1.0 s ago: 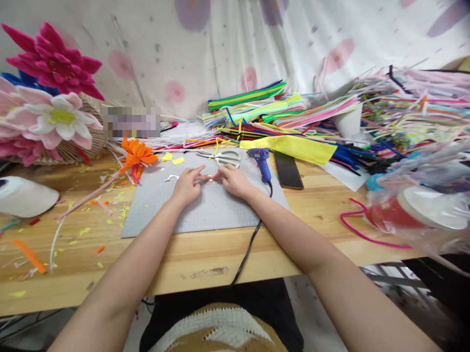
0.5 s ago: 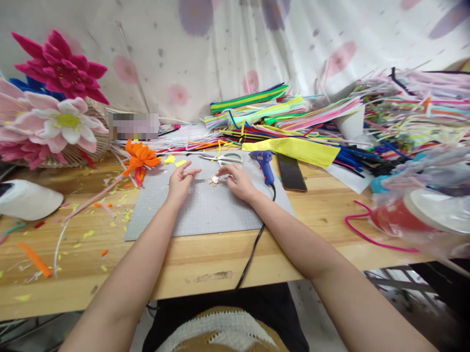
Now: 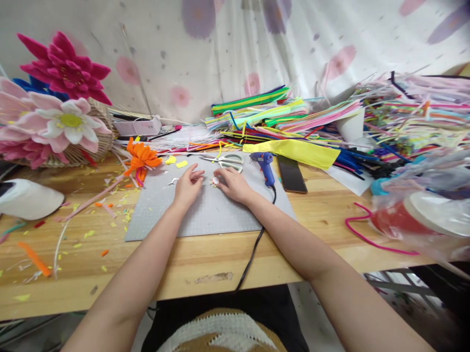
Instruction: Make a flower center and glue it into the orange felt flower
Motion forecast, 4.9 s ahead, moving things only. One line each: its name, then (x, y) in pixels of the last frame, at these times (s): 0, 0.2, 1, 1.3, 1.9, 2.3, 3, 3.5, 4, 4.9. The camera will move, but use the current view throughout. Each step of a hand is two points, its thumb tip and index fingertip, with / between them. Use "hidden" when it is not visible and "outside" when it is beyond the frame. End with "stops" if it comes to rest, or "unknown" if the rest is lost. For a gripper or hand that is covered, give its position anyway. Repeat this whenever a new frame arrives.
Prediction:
small white stamen flower center: (214, 181) (215, 181) (206, 179) (204, 181) (193, 180) (193, 183) (192, 182) (194, 184) (196, 185) (196, 190)
white-handled scissors: (224, 160) (224, 160) (224, 160) (222, 162) (228, 170) (222, 183) (221, 185) stops
left hand: (204, 179)/(199, 164) (207, 180)/(201, 163) (207, 179)/(193, 167) (205, 180)/(192, 166) (193, 179)/(182, 171) (193, 182)/(183, 172) (195, 183)/(184, 171) (195, 183)/(186, 173) (197, 185)/(187, 173) (198, 190)/(192, 170)
right hand: (218, 184)/(213, 175) (218, 183)/(212, 173) (229, 169)/(226, 159) (231, 166)/(230, 162) (232, 178)/(233, 172) (221, 190)/(230, 185) (221, 190)/(231, 185) (221, 190)/(231, 185) (224, 188)/(233, 184) (222, 193)/(233, 187)

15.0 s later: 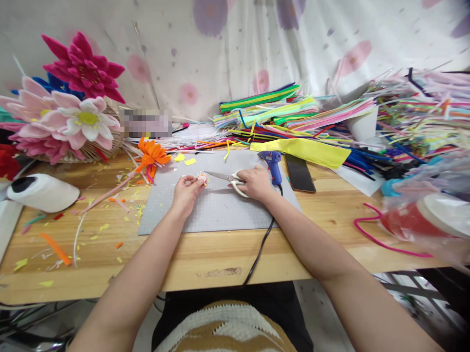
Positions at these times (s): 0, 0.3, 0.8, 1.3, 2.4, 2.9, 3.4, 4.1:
left hand: (204, 179)/(193, 178) (205, 180)/(193, 178) (206, 181)/(194, 177) (205, 180)/(194, 174) (206, 182)/(195, 173) (207, 183)/(200, 170) (206, 184)/(205, 171) (206, 184)/(204, 171)

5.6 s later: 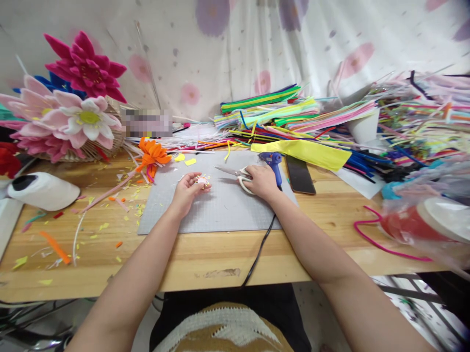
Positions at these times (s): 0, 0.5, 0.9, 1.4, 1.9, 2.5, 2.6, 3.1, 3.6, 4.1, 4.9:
white-handled scissors: (239, 175) (237, 175) (232, 180) (229, 183) (229, 184) (229, 182) (231, 179) (233, 175) (227, 179) (229, 177) (231, 176)
left hand: (207, 183)/(202, 174) (205, 179)/(198, 177) (204, 178)/(197, 177) (206, 180)/(196, 179) (207, 181)/(197, 178) (207, 181)/(197, 178) (206, 180)/(198, 178) (206, 179)/(200, 177) (203, 179)/(199, 175) (204, 181)/(195, 172) (199, 177)/(188, 171)
right hand: (238, 178)/(246, 177) (236, 180)/(244, 178) (231, 184)/(239, 182) (230, 187)/(237, 184) (230, 187)/(237, 185) (230, 185)/(239, 185) (231, 183)/(240, 183) (232, 180)/(241, 180) (234, 183)/(238, 178) (235, 177)/(239, 176) (237, 172)/(239, 175)

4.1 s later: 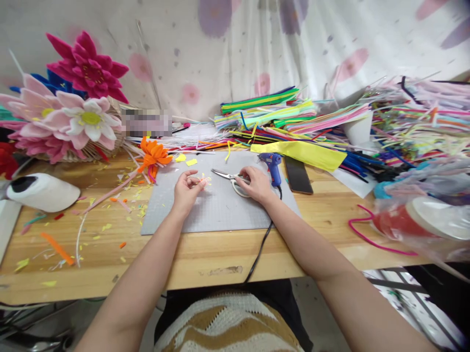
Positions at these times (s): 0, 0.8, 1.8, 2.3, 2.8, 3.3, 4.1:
small white stamen flower center: (205, 181) (199, 177) (214, 179) (221, 176) (226, 165) (214, 177) (228, 175)
white-handled scissors: (233, 179) (235, 177) (260, 179) stops
orange felt flower with pink stem: (153, 156) (153, 156) (153, 156) (153, 156) (136, 134) (198, 152) (233, 154)
left hand: (207, 182)/(197, 173) (202, 178)/(190, 172) (216, 183)/(205, 164) (157, 166)/(145, 160) (147, 145)/(149, 151) (206, 163)/(212, 162) (209, 183)/(207, 171)
right hand: (236, 178)/(240, 177) (238, 173)/(240, 175) (214, 183)/(215, 170) (222, 180)/(225, 169) (225, 170)/(223, 162) (212, 165)/(212, 165) (233, 161)/(230, 168)

